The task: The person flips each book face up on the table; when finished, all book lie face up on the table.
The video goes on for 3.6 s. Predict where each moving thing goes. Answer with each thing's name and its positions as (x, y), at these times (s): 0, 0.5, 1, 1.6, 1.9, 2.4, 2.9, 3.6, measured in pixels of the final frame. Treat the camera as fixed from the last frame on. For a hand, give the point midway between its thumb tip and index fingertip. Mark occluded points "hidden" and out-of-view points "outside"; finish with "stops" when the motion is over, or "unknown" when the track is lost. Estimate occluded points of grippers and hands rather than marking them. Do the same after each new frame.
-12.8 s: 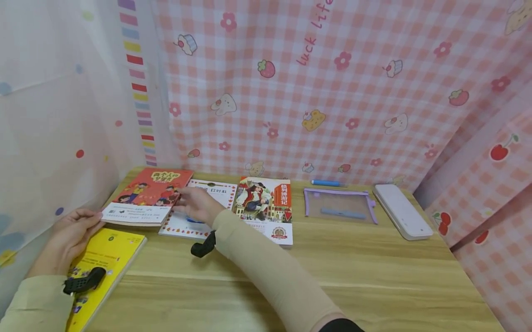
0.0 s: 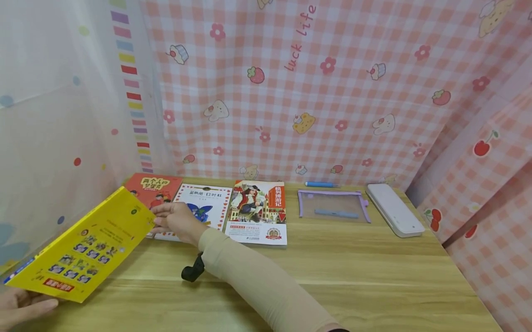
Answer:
yellow book: (86, 247) (86, 238) (84, 230) (94, 235) (97, 236) (99, 237) (99, 238) (97, 241)
right hand: (156, 214) (156, 213) (154, 211) (152, 202) (153, 194) stops

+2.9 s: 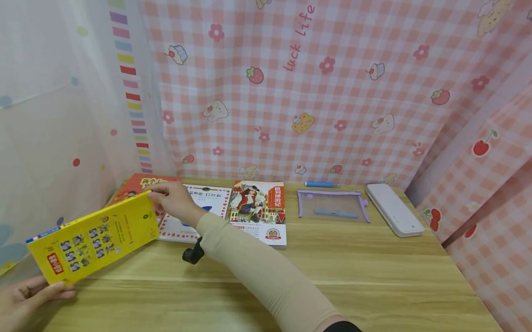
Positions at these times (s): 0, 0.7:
left hand: (80, 267) (62, 271)

